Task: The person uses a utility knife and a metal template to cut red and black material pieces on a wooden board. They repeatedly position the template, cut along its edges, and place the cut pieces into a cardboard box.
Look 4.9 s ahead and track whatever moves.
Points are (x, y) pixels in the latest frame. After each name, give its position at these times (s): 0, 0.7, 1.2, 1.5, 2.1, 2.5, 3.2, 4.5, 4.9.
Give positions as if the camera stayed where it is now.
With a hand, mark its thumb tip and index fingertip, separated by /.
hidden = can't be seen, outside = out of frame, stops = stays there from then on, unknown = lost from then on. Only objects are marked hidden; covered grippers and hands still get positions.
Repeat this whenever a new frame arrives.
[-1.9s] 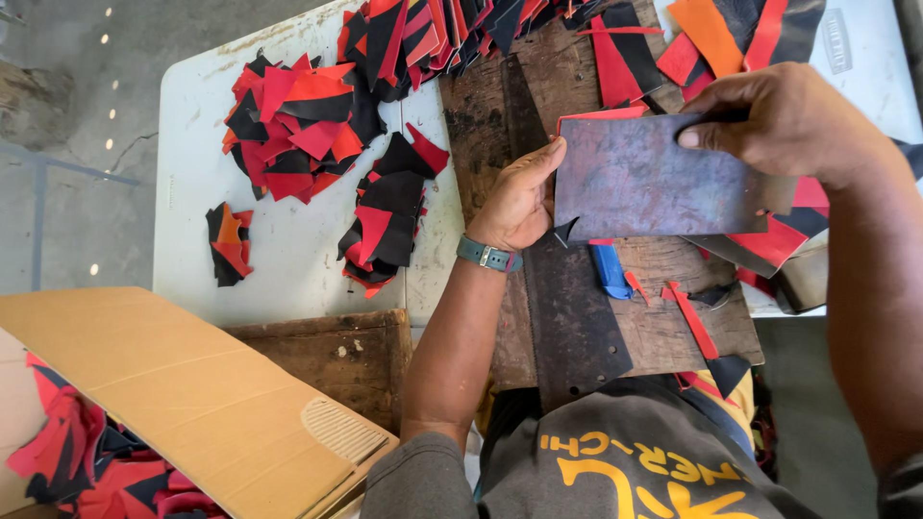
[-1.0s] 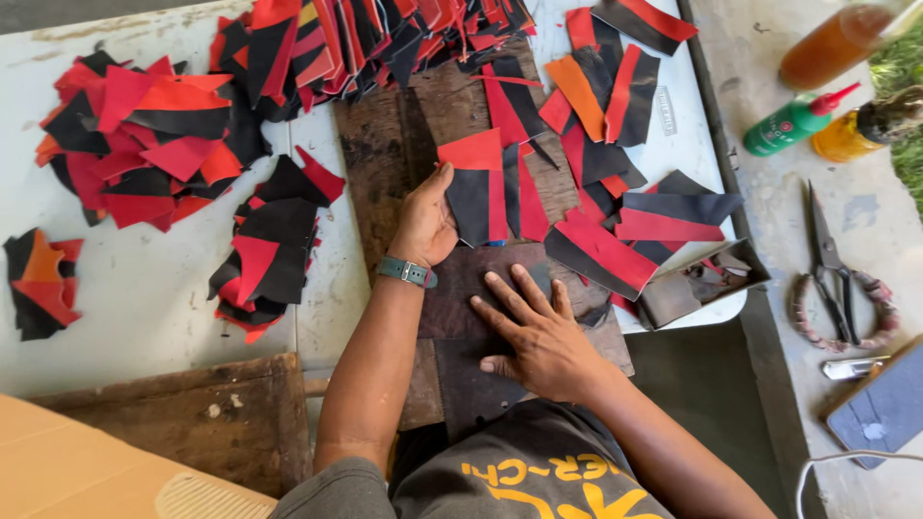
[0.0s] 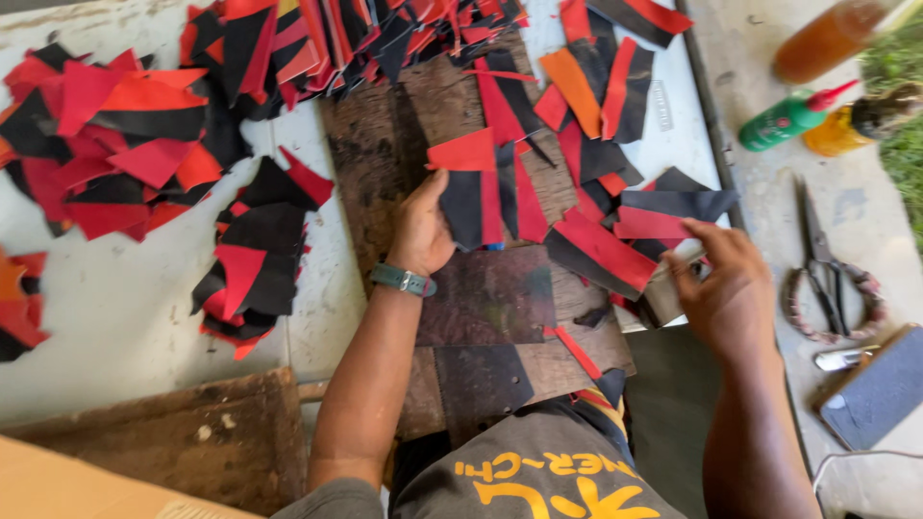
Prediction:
black and red patchwork piece with orange-red top: (469, 187) (470, 199) (459, 193) (463, 191) (448, 194) (451, 192) (453, 188) (442, 186) (466, 177)
black leather strip with red edge: (626, 89) (626, 89) (626, 89) (672, 73) (627, 57) (646, 75) (608, 120) (629, 139) (629, 139)
black and red leather piece with red wedge: (505, 98) (505, 98) (505, 98) (505, 98) (505, 98) (505, 98) (505, 98) (523, 70) (577, 151)
left hand: (442, 171)/(465, 161) (435, 180)/(460, 170) (423, 175)/(448, 165) (427, 175)/(454, 165) (411, 173)/(439, 164) (414, 174)/(444, 163) (414, 170)/(446, 158) (405, 169)/(437, 157) (445, 173)/(458, 153)
right hand: (670, 257)/(688, 223) (655, 140)/(673, 121) (661, 130)/(681, 107) (651, 132)/(685, 122) (576, 129)/(616, 90) (621, 125)/(644, 113) (589, 91)/(619, 39) (535, 99)/(556, 67) (587, 178)/(580, 148)

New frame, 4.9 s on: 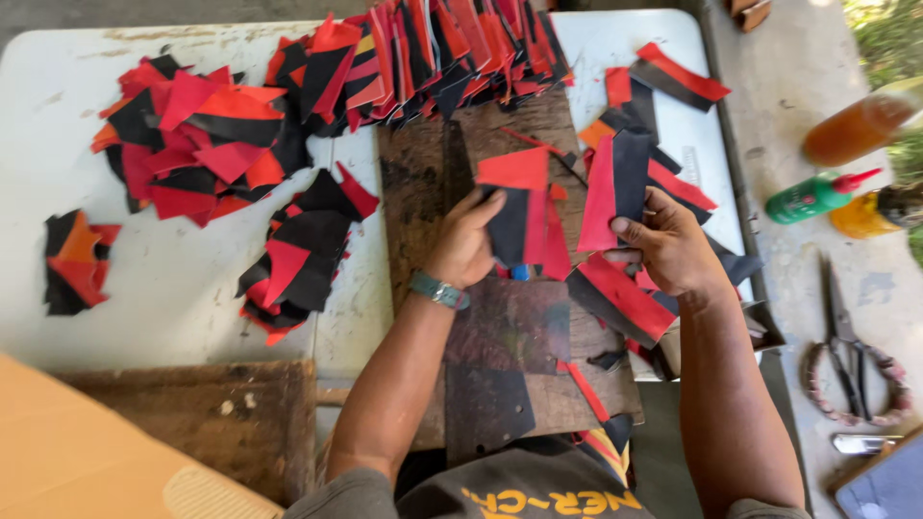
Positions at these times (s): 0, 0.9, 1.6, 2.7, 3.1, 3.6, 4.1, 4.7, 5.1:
black and red patchwork piece with orange-red top: (515, 202) (496, 219) (532, 252) (500, 277) (462, 239) (468, 233) (463, 241) (477, 231) (502, 243)
black and red leather piece with red wedge: (614, 190) (627, 249) (589, 262) (571, 280) (689, 194) (676, 186) stops
wide red and black leather panel: (622, 298) (622, 298) (622, 298) (622, 298) (622, 298) (622, 298) (625, 290) (610, 257) (594, 254)
left hand: (498, 196)/(511, 181) (478, 205)/(490, 191) (515, 236)/(532, 223) (483, 255)/(504, 251) (452, 222)/(462, 218) (446, 214)/(466, 216) (441, 224)/(457, 223) (453, 209)/(480, 210) (483, 216)/(513, 222)
right hand: (619, 216)/(615, 191) (646, 234)/(643, 213) (600, 232)/(602, 212) (578, 252)/(590, 224) (694, 166)/(720, 135) (635, 236)/(644, 218) (625, 267)/(630, 261) (616, 264)/(622, 202) (609, 247)/(609, 204)

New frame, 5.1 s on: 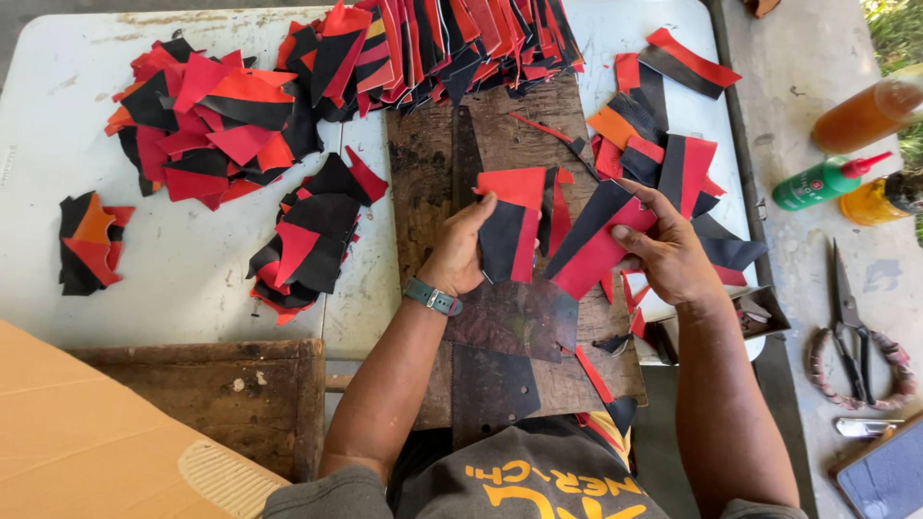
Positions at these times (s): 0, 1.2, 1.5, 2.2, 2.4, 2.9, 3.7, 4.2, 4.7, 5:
black and red patchwork piece with orange-red top: (509, 222) (526, 201) (527, 218) (538, 240) (491, 215) (468, 224) (463, 228) (466, 224) (510, 215) (538, 221)
wide red and black leather panel: (600, 238) (582, 203) (638, 250) (592, 254) (589, 198) stops
long red and black leather piece: (730, 261) (730, 261) (730, 261) (730, 261) (730, 261) (730, 261) (730, 261) (676, 203) (641, 211) (642, 227)
left hand: (490, 195)/(521, 202) (505, 180)/(525, 173) (515, 198)/(530, 196) (526, 218)/(543, 208) (478, 200)/(492, 195) (454, 208)/(466, 206) (449, 211)/(464, 205) (451, 209)/(463, 201) (496, 196)/(511, 190) (525, 201)/(543, 196)
right hand: (617, 228)/(618, 185) (588, 236)/(595, 218) (650, 223)/(641, 215) (599, 223)/(593, 214) (623, 168)/(649, 132) (633, 217)/(632, 204) (687, 214)/(695, 176) (690, 206)/(701, 201) (660, 216)/(674, 193) (649, 211)/(647, 175)

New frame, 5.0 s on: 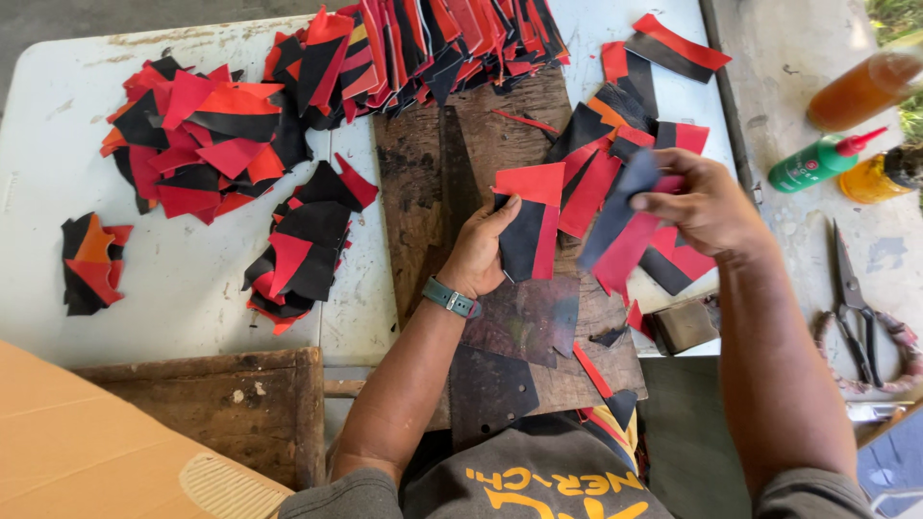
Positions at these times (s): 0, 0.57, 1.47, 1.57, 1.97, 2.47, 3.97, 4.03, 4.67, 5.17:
black and red patchwork piece with orange-red top: (528, 219) (549, 224) (525, 238) (522, 240) (516, 238) (530, 232) (609, 212) (605, 210) (577, 206) (533, 192)
long red and black leather piece: (629, 221) (609, 224) (526, 304) (517, 309) (486, 314) (565, 277) hidden hidden hidden hidden
left hand: (513, 199)/(531, 194) (544, 207)/(558, 200) (525, 228)/(538, 214) (522, 229)/(535, 215) (515, 230)/(530, 217) (532, 223)/(545, 209) (355, 91)/(331, 74) (339, 91)/(311, 63) (345, 53)/(334, 48) (534, 186)/(545, 166)
right hand: (641, 202)/(638, 166) (607, 206)/(614, 172) (580, 222)/(585, 192) (579, 222)/(583, 192) (574, 219)/(578, 190) (588, 211)/(593, 182) (636, 190)/(637, 166) (629, 184)/(631, 168) (596, 185)/(596, 169) (549, 194)/(557, 154)

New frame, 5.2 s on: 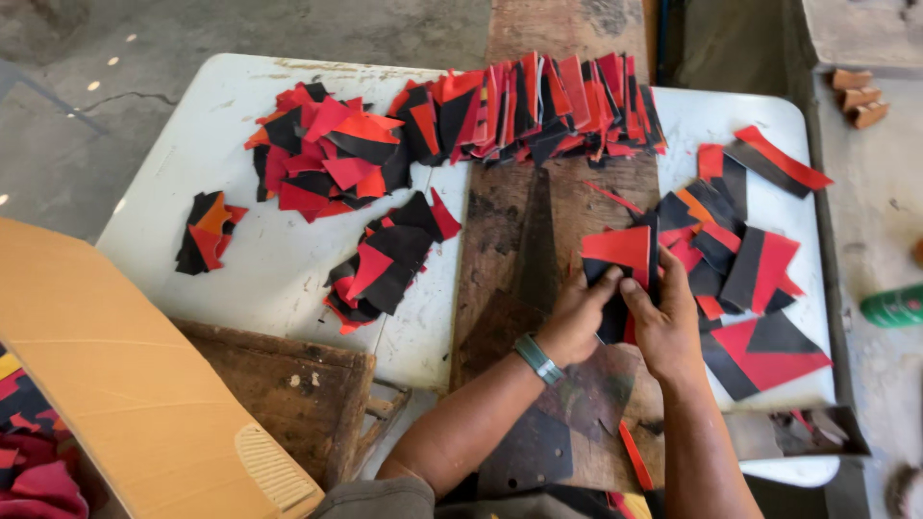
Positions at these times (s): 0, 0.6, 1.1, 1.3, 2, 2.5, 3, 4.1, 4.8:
black and red patchwork piece with orange-red top: (617, 274) (609, 300) (528, 280) (527, 296) (546, 331) (590, 316) (551, 296) (621, 85) (620, 109)
left hand: (620, 269)/(634, 252) (609, 283)/(619, 268) (527, 259)/(525, 251) (525, 276)/(525, 271) (558, 319)/(557, 305) (568, 324)/(571, 298) (555, 285)/(551, 254) (621, 77)/(613, 27) (507, 100)/(494, 76)
right hand: (633, 280)/(649, 244) (625, 309)/(639, 261) (573, 171)/(586, 150) (567, 165)/(591, 137) (627, 331)/(616, 298) (601, 303)/(599, 301) (573, 334)/(588, 296) (623, 357)/(634, 321) (646, 382)/(649, 355)

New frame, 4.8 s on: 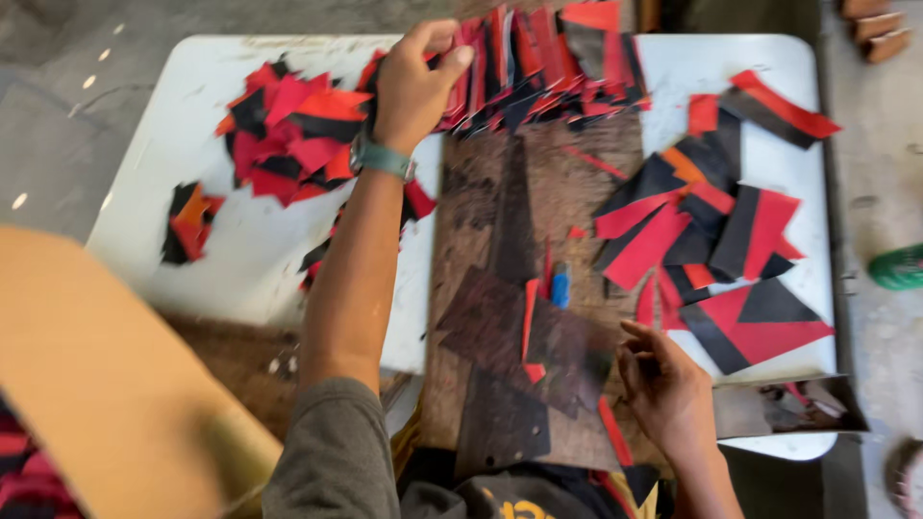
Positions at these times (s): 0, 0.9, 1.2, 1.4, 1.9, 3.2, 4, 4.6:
rectangular metal template: (526, 340) (595, 324) (602, 315) (602, 315) (602, 315) (664, 289) (557, 298) (558, 301)
black leather piece with red triangle: hidden (365, 245) (359, 252) (368, 198) (475, 248) (502, 241) (525, 272) (526, 272)
blue utility knife: (560, 288) (560, 288) (560, 288) (560, 288) (588, 292) (581, 295) hidden hidden
thin red leather trimming: (529, 329) (577, 301) (597, 292) (597, 292) (597, 292) (694, 300) (578, 290) (579, 292)
left hand: (464, 54)/(449, 27) (368, 255)/(334, 217) (359, 228)/(341, 211) (343, 190)/(324, 190) (426, 242)/(412, 218) (476, 226)/(490, 224) (519, 251)/(538, 250) (519, 252)/(538, 249)
right hand: (623, 353)/(627, 325) (643, 325)/(669, 294) (706, 310)/(761, 278) (595, 334)/(628, 297) (586, 338)/(604, 303) (737, 291)/(749, 296) (620, 250)/(628, 241) (618, 251)/(631, 240)

